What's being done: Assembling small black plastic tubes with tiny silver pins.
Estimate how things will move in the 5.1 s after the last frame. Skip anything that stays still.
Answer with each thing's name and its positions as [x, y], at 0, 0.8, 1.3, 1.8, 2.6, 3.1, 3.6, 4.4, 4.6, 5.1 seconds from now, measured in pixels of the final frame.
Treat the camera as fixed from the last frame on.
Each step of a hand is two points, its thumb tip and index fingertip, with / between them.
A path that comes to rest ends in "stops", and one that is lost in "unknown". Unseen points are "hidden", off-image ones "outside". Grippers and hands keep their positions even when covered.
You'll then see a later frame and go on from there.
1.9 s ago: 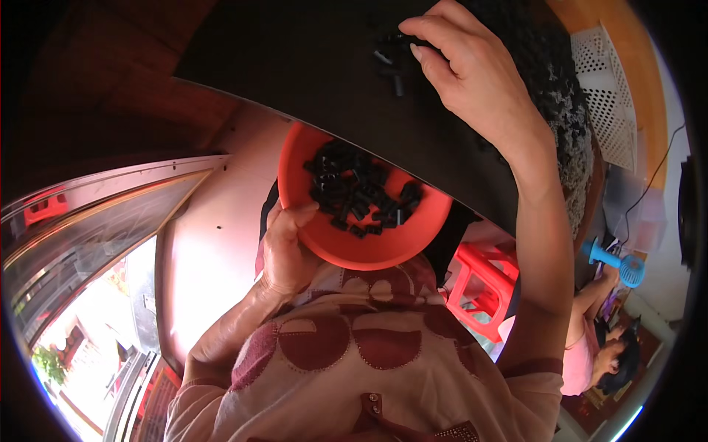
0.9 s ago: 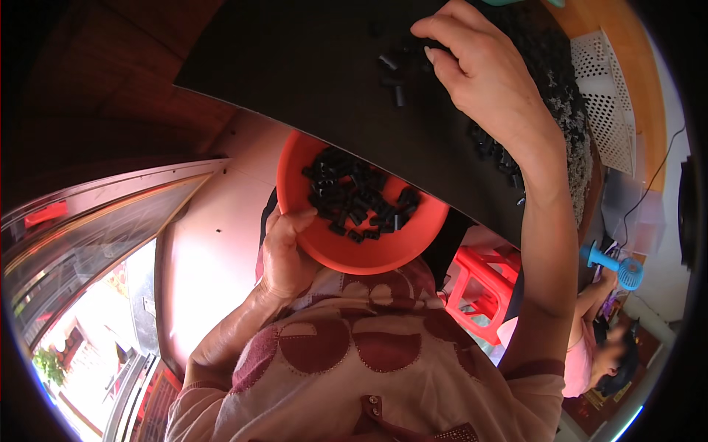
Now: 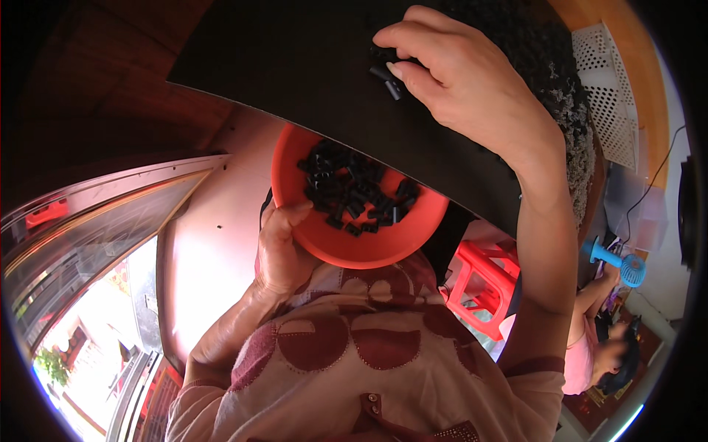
right hand: [413, 66]/[406, 52] [411, 72]/[390, 57] [416, 94]/[390, 74] [429, 109]/[412, 91] [504, 59]/[495, 32] [471, 76]/[450, 43] [503, 134]/[492, 113] [412, 156]/[402, 132] [401, 143]/[392, 120] [394, 152]/[400, 138]

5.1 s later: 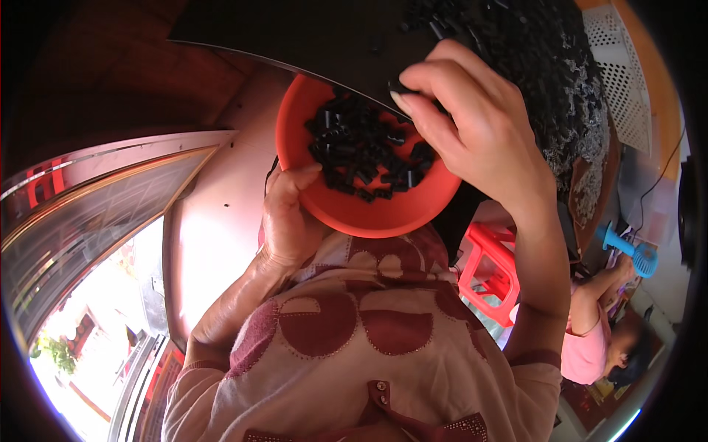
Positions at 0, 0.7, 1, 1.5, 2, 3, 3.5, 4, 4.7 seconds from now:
red plastic bowl: [368, 155] [368, 157] [369, 158] [387, 168] [396, 172] stops
bunch of small black plastic tubes: [361, 149] [360, 150] [364, 151] [383, 160] [391, 164] stops
right hand: [405, 102]/[411, 85] [408, 63]/[408, 59] [516, 57]/[520, 46] [512, 100]/[504, 72] [502, 118]/[497, 90] [501, 106]/[491, 77] [490, 124]/[477, 94] [458, 167]/[437, 135] [502, 102]/[508, 79]

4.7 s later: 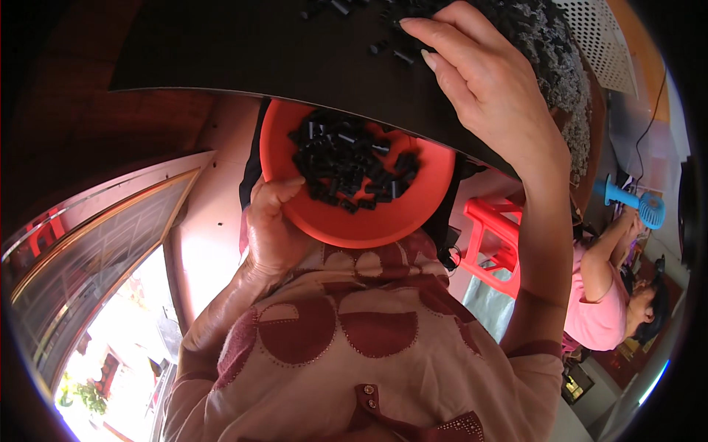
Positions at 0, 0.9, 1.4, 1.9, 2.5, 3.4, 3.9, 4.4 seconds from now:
red plastic bowl: [357, 166] [371, 176] [371, 176] [370, 178] [374, 178] [373, 182] [375, 183] [385, 181]
bunch of small black plastic tubes: [350, 160] [366, 167] [366, 168] [365, 170] [368, 170] [370, 172] [372, 173] [380, 173]
left hand: [297, 188]/[301, 171] [299, 185]/[322, 165] [300, 186]/[321, 164] [298, 188]/[312, 175] [295, 189]/[311, 172] [303, 189]/[322, 168] [303, 189]/[320, 173] [320, 192]/[338, 168]
right hand: [432, 62]/[425, 32] [500, 92]/[491, 66] [462, 92]/[450, 60] [498, 73]/[484, 45] [455, 71]/[441, 43] [475, 76]/[469, 52] [451, 94]/[444, 74] [499, 77]/[481, 52]

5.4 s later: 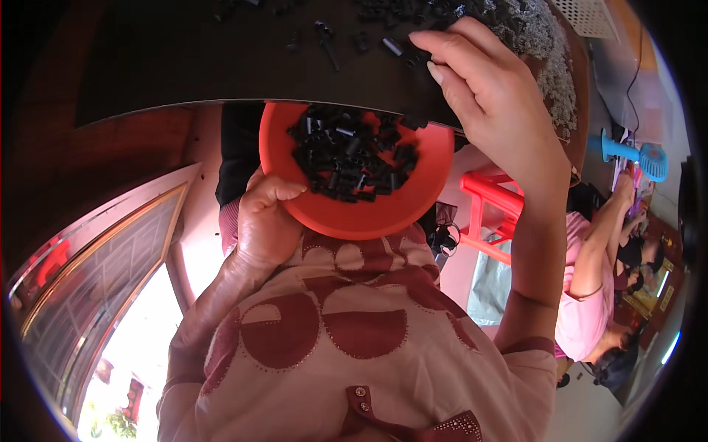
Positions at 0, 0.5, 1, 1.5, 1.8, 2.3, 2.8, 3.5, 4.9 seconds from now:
left hand: [289, 185]/[295, 158] [289, 187]/[300, 153] [291, 187]/[300, 151] [289, 190]/[293, 156] [293, 190]/[297, 158] [290, 191]/[294, 166] [284, 189]/[290, 162] [278, 186]/[284, 169] [270, 192]/[274, 170]
right hand: [440, 65]/[424, 39] [431, 77]/[409, 38] [463, 85]/[445, 54] [440, 44]/[413, 9] [460, 43]/[442, 18] [480, 63]/[463, 43] [436, 66]/[416, 43] [431, 173]/[428, 163] [422, 65]/[392, 40]

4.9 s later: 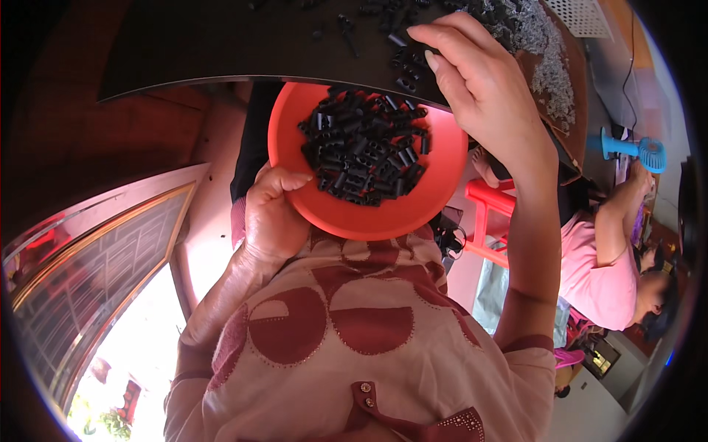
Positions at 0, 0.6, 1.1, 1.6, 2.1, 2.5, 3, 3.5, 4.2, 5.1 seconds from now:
red plastic bowl: [367, 155] [364, 155] [360, 154] [361, 153] [358, 153] [359, 153] [358, 153] [353, 153] [253, 158] hidden
bunch of small black plastic tubes: [364, 146] [363, 150] [362, 149] [363, 150] [359, 148] [359, 147] [359, 146] [351, 144] [249, 161] outside
left hand: [293, 176]/[298, 157] [292, 181]/[296, 155] [290, 183]/[296, 152] [289, 179]/[292, 160] [288, 182]/[290, 154] [288, 180]/[290, 156] [289, 179]/[295, 149] [285, 177]/[292, 152] [182, 200]/[200, 162] unknown
right hand: [441, 58]/[416, 34] [438, 32]/[406, 1] [416, 34]/[380, 4] [408, 33]/[375, 11] [420, 47]/[386, 20] [412, 48]/[375, 21] [444, 74]/[406, 44] [427, 146]/[395, 124] [487, 68]/[481, 50] [465, 82]/[471, 62]

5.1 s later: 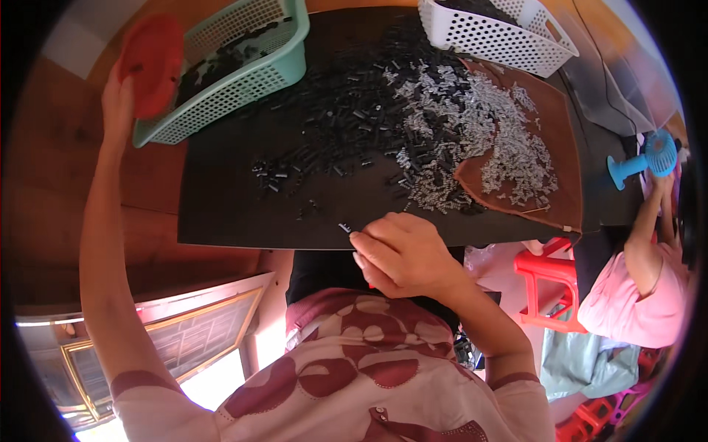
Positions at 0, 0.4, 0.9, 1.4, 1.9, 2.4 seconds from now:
red plastic bowl: [152, 66] [134, 40] [537, 96] [609, 119] [601, 119] [580, 151]
left hand: [131, 75]/[131, 63] [98, 65]/[102, 58] outside [576, 77]/[586, 80] [585, 81]/[586, 84] [216, 114]/[249, 73]
right hand: [366, 254]/[360, 237] [359, 266]/[354, 248] [363, 269]/[358, 243] [361, 266]/[371, 256] [367, 266]/[365, 242] [436, 273]/[431, 254]

